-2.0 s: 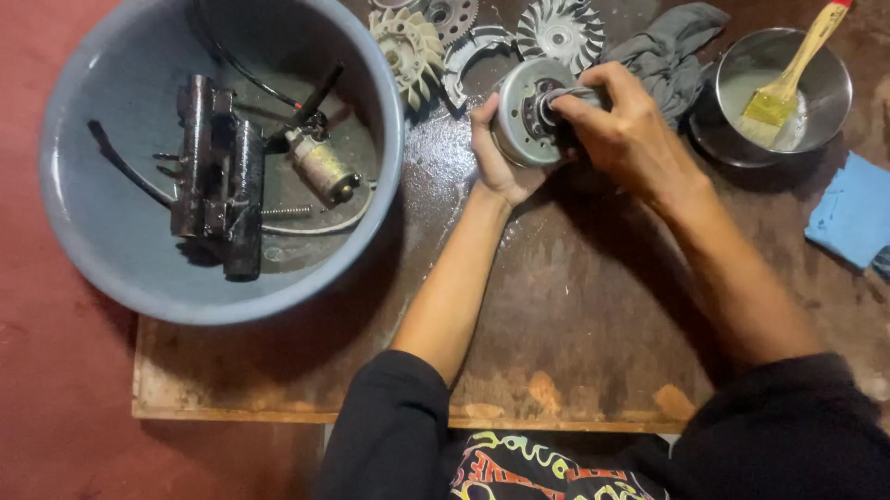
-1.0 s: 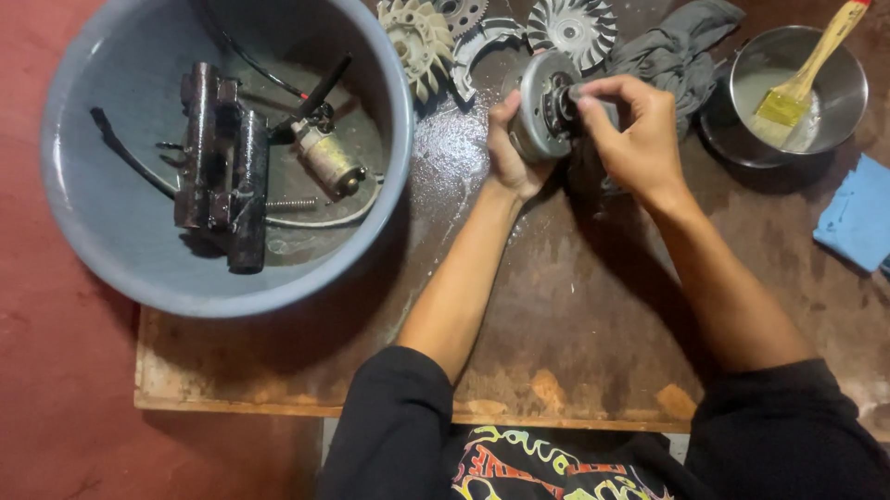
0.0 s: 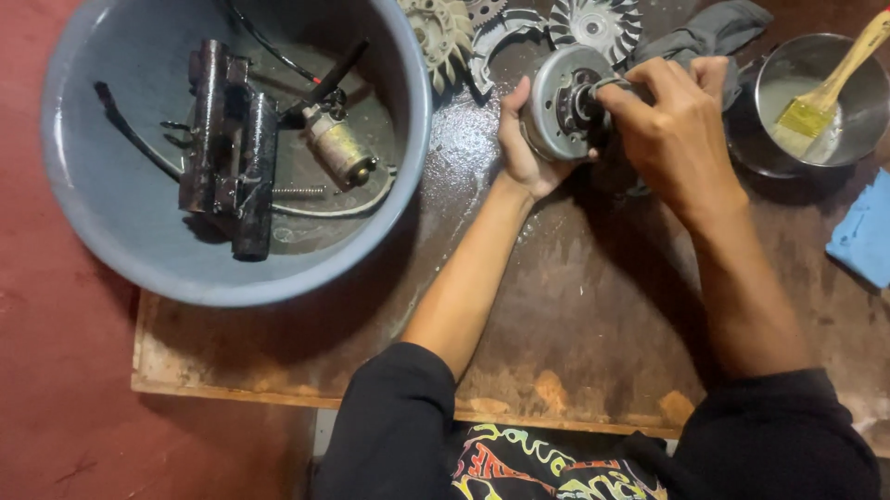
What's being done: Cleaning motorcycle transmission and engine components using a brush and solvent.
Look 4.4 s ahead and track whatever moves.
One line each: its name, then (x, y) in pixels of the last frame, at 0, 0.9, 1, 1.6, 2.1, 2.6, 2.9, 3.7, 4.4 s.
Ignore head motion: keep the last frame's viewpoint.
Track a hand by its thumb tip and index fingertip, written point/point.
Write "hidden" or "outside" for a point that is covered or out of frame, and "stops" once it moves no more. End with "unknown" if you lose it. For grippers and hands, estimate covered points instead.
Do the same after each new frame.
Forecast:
gray cloth rag: (681, 67) (662, 84) (663, 88) (673, 86) (673, 86) (675, 86) (676, 81) (682, 60) (709, 63)
left hand: (518, 78)/(587, 71) (501, 75)/(579, 45) (500, 80)/(581, 41) (520, 84)/(600, 53) (511, 77)/(594, 39) (516, 78)/(598, 47) (509, 73)/(590, 46) (505, 77)/(589, 60) (521, 90)/(593, 76)
right hand: (632, 105)/(614, 104) (662, 90)/(655, 90) (632, 125)/(642, 100) (582, 185)/(582, 130) (588, 181)/(574, 128) (587, 178)/(576, 117) (601, 149)/(599, 91) (641, 110)/(647, 86) (599, 90)/(595, 91)

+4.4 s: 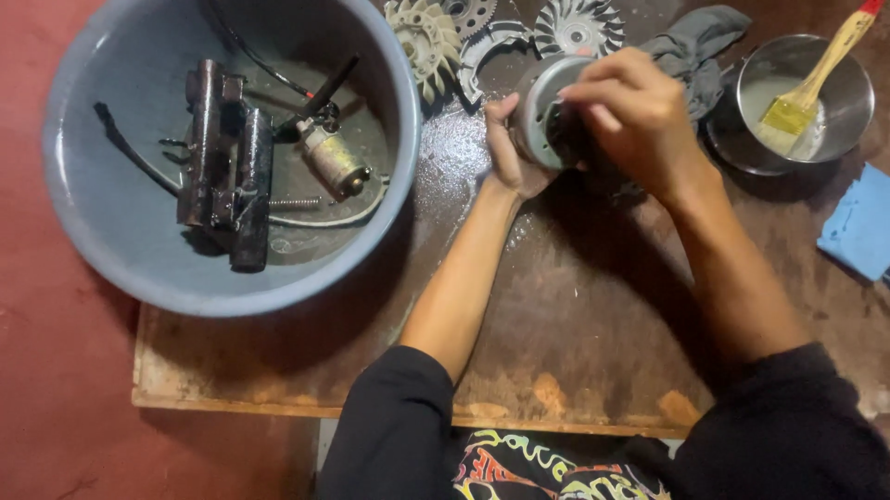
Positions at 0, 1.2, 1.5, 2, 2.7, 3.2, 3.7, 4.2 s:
round metal flywheel rotor: (553, 114) (561, 125) (568, 120) (558, 114) (531, 99) (555, 95) (546, 105) (541, 108)
gray cloth rag: (684, 67) (695, 78) (691, 81) (687, 80) (781, 58) (730, 71) (756, 60) (756, 61)
left hand: (505, 99)/(576, 82) (526, 96)/(569, 97) (529, 92)/(569, 61) (513, 94)/(568, 70) (470, 88)/(538, 64) (547, 104)/(556, 75) (529, 96)/(545, 74) (513, 94)/(540, 82)
right hand: (580, 96)/(576, 97) (539, 134)/(542, 117) (589, 39)/(598, 31) (600, 65)/(600, 61) (575, 127)/(580, 68) (619, 66)/(606, 74) (593, 91)/(590, 56) (585, 106)/(591, 96)

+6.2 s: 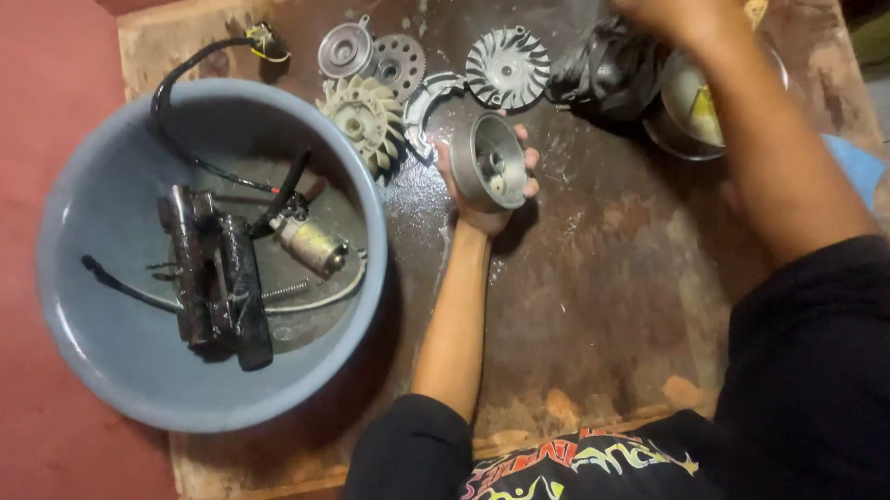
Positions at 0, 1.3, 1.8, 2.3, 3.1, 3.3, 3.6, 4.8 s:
round metal flywheel rotor: (488, 162) (484, 162) (511, 170) (510, 154) (518, 162) (522, 162) (525, 166) (489, 157)
gray cloth rag: (612, 69) (626, 47) stops
wooden paintbrush with red tip: (712, 100) hidden (772, 89) (810, 54) (575, 128) (560, 175) (603, 111) (517, 152)
left hand: (434, 142)/(499, 112) (425, 146)/(499, 118) (447, 146)/(522, 110) (458, 149)/(523, 113) (472, 143)/(510, 103) (477, 146)/(505, 100) (475, 148)/(511, 104) (436, 159)/(468, 118)

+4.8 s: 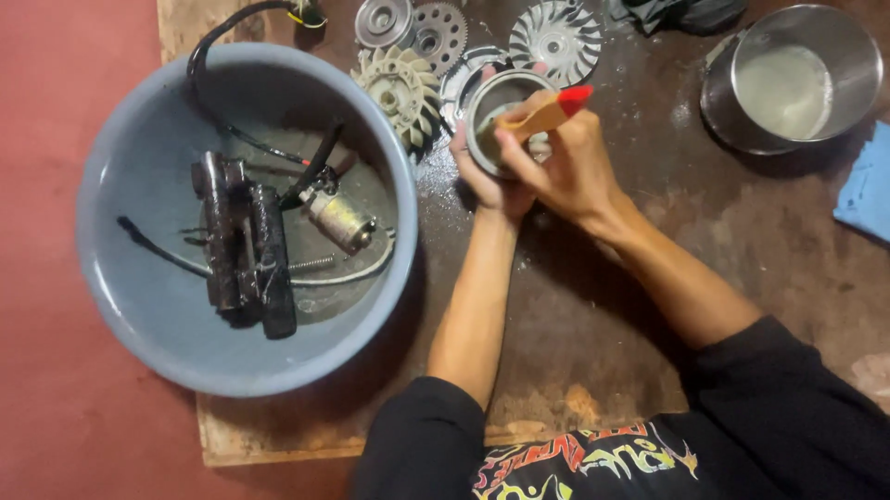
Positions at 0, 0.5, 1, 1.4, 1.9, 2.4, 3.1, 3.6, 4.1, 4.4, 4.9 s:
round metal flywheel rotor: (512, 125) (522, 129) (542, 138) (535, 140) (535, 137) (542, 139) (552, 144) (553, 140) (532, 124) (520, 119) (515, 120)
wooden paintbrush with red tip: (538, 117) (543, 111) (578, 93) (590, 114) (596, 108) (613, 96) (637, 77) (642, 59) (630, 96) (676, 79) (593, 186)
left hand: (456, 125)/(492, 81) (470, 122)/(497, 75) (494, 123)/(526, 83) (486, 120)/(530, 75) (484, 123)/(521, 81) (481, 117)/(530, 72) (494, 117)/(554, 97) (497, 112)/(554, 87) (502, 122)/(534, 103) (482, 120)/(524, 97) (454, 121)/(492, 92)
right hand: (502, 129)/(511, 117) (506, 128)/(512, 113) (538, 106)/(550, 106) (554, 122)/(552, 114) (557, 105)/(571, 108) (565, 93)/(577, 85) (588, 72)/(598, 62) (591, 65)/(597, 54) (599, 89)/(599, 82) (601, 93)/(598, 80) (550, 207)/(542, 192)

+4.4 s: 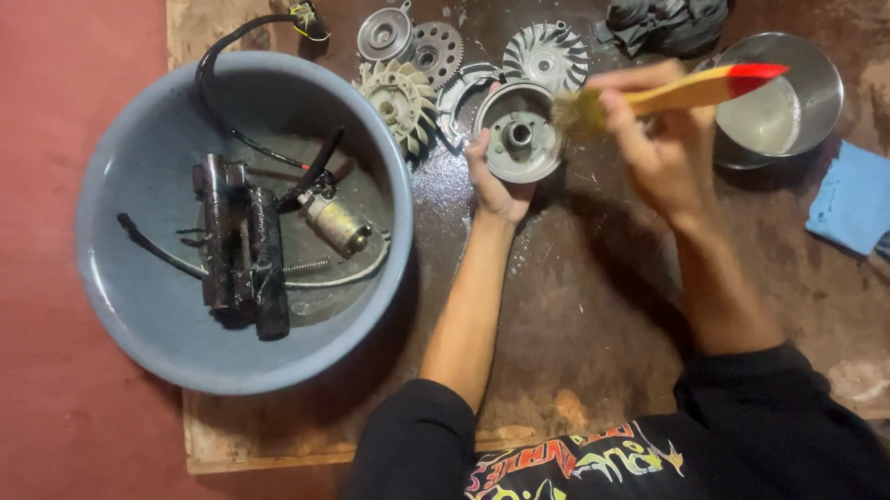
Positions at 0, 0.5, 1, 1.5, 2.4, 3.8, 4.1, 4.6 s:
round metal flywheel rotor: (519, 133) (514, 134) (540, 145) (541, 142) (551, 142) (544, 147) (543, 151) (543, 141)
wooden paintbrush with red tip: (665, 96) (587, 194) (567, 173) (572, 129) (635, 107) (608, 145) (615, 113) (613, 146)
left hand: (482, 132)/(522, 113) (455, 133)/(492, 107) (489, 133)/(518, 94) (491, 129)/(531, 97) (506, 129)/(542, 100) (483, 126)/(541, 103) (487, 124)/(547, 108) (484, 124)/(546, 114)
right hand: (595, 107)/(593, 96) (547, 213)/(539, 199) (545, 181)/(551, 173) (558, 134)/(563, 127) (587, 130)/(591, 128) (572, 174)/(574, 155) (547, 124)/(551, 109) (569, 157)/(567, 138)

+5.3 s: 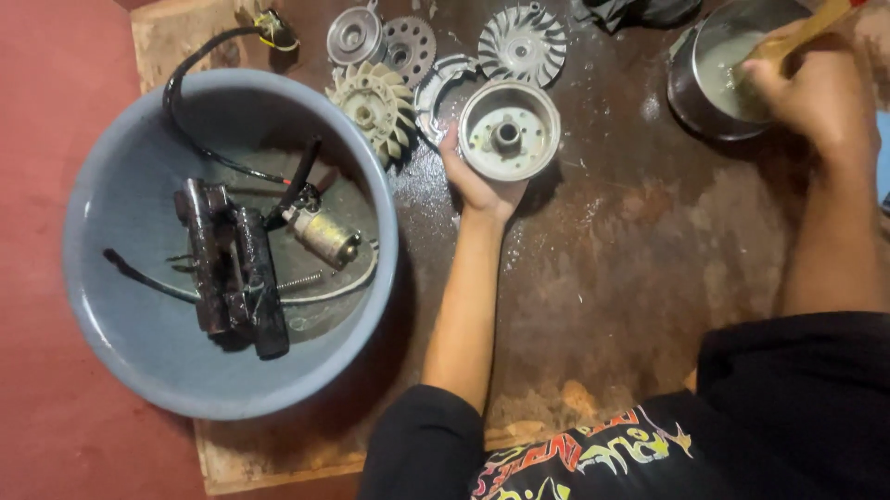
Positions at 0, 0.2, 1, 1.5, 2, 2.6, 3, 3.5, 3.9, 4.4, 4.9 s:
round metal flywheel rotor: (508, 132) (508, 131) (509, 134) (513, 140) (517, 127) (511, 135) (521, 127) (515, 124) (508, 121) (512, 123) (501, 115)
wooden paintbrush with red tip: (793, 42) (784, 34) (813, 22) (506, 75) (529, 107) (507, 111) (559, 117) (554, 131) (576, 80) (527, 98) (520, 92)
left hand: (452, 125)/(503, 93) (453, 124)/(504, 93) (449, 129)/(500, 99) (460, 125)/(506, 95) (468, 120)/(522, 111) (471, 118)/(502, 98) (469, 110)/(512, 121) (464, 108)/(497, 69) (454, 108)/(491, 65) (462, 102)/(497, 91) (460, 112)/(487, 99)
right hand: (759, 71)/(775, 52) (744, 63)/(762, 41) (805, 40)/outside (471, 90)/(473, 77) (497, 145)/(485, 131) (481, 113)/(484, 104) (513, 124)/(502, 112) (532, 138)/(545, 147) (544, 96)/(550, 84) (492, 105)/(492, 90) (481, 116)/(487, 109)

